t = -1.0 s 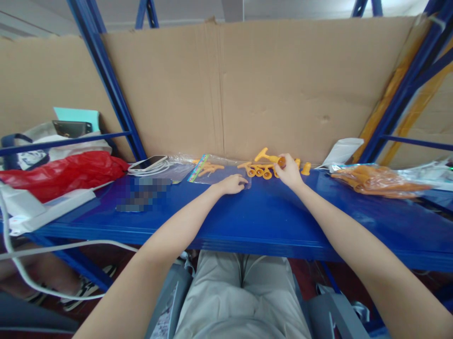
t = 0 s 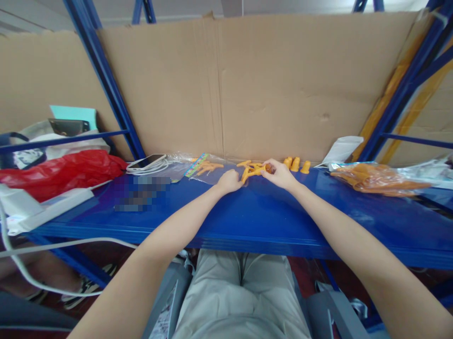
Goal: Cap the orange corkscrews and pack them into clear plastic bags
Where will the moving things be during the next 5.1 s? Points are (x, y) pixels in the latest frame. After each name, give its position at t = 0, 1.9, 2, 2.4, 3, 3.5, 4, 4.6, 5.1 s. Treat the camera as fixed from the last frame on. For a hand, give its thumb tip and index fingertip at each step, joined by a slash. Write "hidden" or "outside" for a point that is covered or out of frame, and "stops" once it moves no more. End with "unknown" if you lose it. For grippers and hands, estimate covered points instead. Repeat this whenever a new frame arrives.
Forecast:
clear plastic bag with printed header: (213, 170) (242, 176) (242, 177) (243, 178) (243, 175) (245, 178) stops
orange capped corkscrew: (256, 171) (244, 181) (244, 181) (244, 182) (249, 180) (244, 180) (240, 180) (235, 179) (233, 180)
left hand: (244, 182)/(238, 184) (219, 178)/(218, 182) (221, 178)/(220, 181) (219, 176)/(219, 180) (216, 180)/(216, 181) stops
right hand: (261, 171)/(262, 168) (251, 184)/(247, 179) (251, 185)/(247, 179) (252, 184)/(246, 178) (256, 182)/(249, 178) (252, 184)/(246, 180) (247, 184)/(243, 178) (244, 187)/(244, 182) (242, 186)/(242, 186)

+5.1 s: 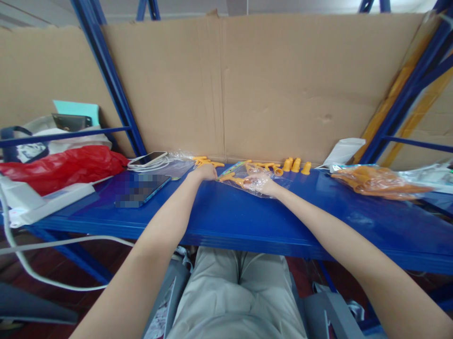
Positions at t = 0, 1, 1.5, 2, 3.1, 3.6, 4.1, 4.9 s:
orange capped corkscrew: (234, 179) (235, 186) (235, 188) (234, 189) hidden (231, 187) (232, 189) (237, 192)
orange capped corkscrew: hidden (275, 169) (275, 169) (276, 169) (277, 168) (268, 175) (252, 178) (250, 176)
left hand: (214, 179)/(217, 181) (243, 172)/(248, 166) (249, 174)/(249, 165) (246, 174)/(243, 166) unknown
right hand: (242, 185)/(242, 185) (246, 189)/(239, 186) (255, 183)/(250, 182) (275, 171)/(272, 168) (283, 161)/(282, 161) (272, 172)/(272, 170) (251, 176)/(254, 176) (248, 179)/(247, 174)

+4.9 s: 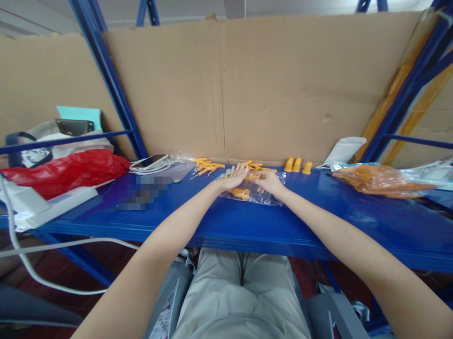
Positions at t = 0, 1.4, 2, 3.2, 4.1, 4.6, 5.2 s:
orange capped corkscrew: (251, 177) (244, 177) (240, 175) (239, 175) (241, 178) (242, 178) (245, 179)
left hand: (247, 167)/(245, 162) (241, 173)/(241, 172) (237, 172)/(237, 170) (236, 171)/(235, 170) (238, 164)/(239, 172) (239, 167)/(238, 177) (239, 167)/(239, 178)
right hand: (249, 180)/(248, 175) (255, 183)/(249, 180) (272, 180)/(265, 174) (272, 182)/(275, 181) (262, 174)/(264, 177) (263, 175)/(267, 179) (259, 180)/(260, 184)

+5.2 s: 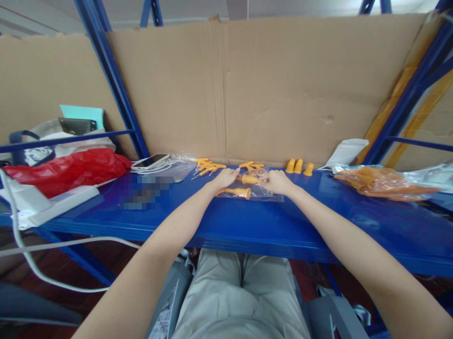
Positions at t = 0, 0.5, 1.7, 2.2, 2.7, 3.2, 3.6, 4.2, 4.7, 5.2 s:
orange capped corkscrew: (262, 177) (259, 173) (260, 172) (260, 175) (259, 177) (252, 180) (252, 180) (251, 179) (248, 177) (243, 180)
left hand: (240, 168)/(240, 179) (241, 168)/(240, 179) (245, 173)/(246, 174) (248, 172)/(250, 173) (252, 173)/(255, 174) (256, 172)/(258, 174) (253, 170)/(257, 172) (253, 172)/(255, 173) (252, 163)/(253, 165) (238, 167)/(238, 172)
right hand: (260, 181)/(261, 185) (265, 176)/(267, 179) (266, 175)/(268, 179) (266, 177)/(267, 182) (263, 180)/(264, 183) (257, 179)/(251, 177) (260, 184)/(251, 177) (258, 181)/(259, 188) (253, 179)/(249, 181) (248, 184)/(245, 184)

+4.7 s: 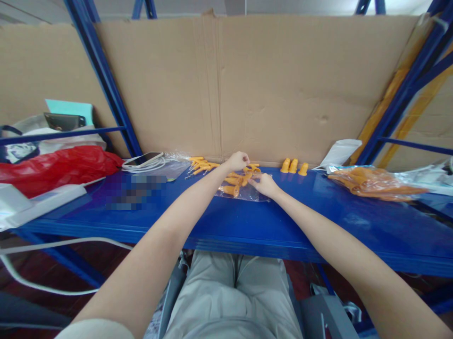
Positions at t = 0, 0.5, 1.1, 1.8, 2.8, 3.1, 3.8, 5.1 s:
orange capped corkscrew: (228, 190) (225, 189) (227, 189) (230, 191) (232, 190) (233, 187) (233, 182) hidden
orange capped corkscrew: hidden (245, 166) (245, 166) (243, 167) (268, 177) (277, 181) hidden (248, 178)
orange capped corkscrew: hidden (255, 169) (255, 169) (253, 171) (279, 184) (290, 189) hidden (312, 189)
left hand: (247, 163)/(248, 165) (233, 166)/(233, 171) (231, 181)/(231, 185) (233, 181)/(231, 188) (234, 182)/(232, 185) (233, 180)/(232, 181) (235, 175)/(235, 177) (228, 169)/(231, 166)
right hand: (248, 179)/(244, 180) (243, 184)/(239, 184) (245, 185)/(238, 185) (244, 167)/(244, 171) unknown

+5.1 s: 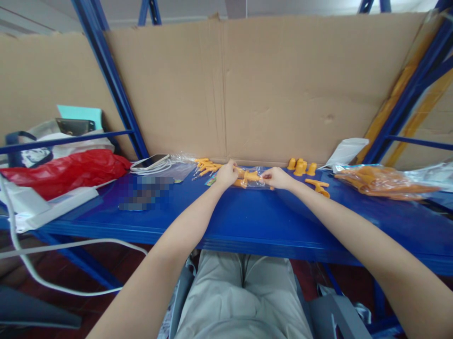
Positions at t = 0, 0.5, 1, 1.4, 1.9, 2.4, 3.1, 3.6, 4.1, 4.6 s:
orange capped corkscrew: (319, 187) (319, 187) (319, 187) (319, 187) (319, 187) (318, 189) (294, 185) (283, 177) (267, 178) (265, 176)
right hand: (261, 180)/(259, 184) (256, 180)/(252, 181) (263, 180)/(263, 185) (262, 186)/(253, 185) (277, 178)/(269, 181) (304, 178)/(303, 177) (294, 188)/(291, 185) (287, 179)/(287, 178) (269, 179)/(268, 180) (267, 178)/(266, 179)

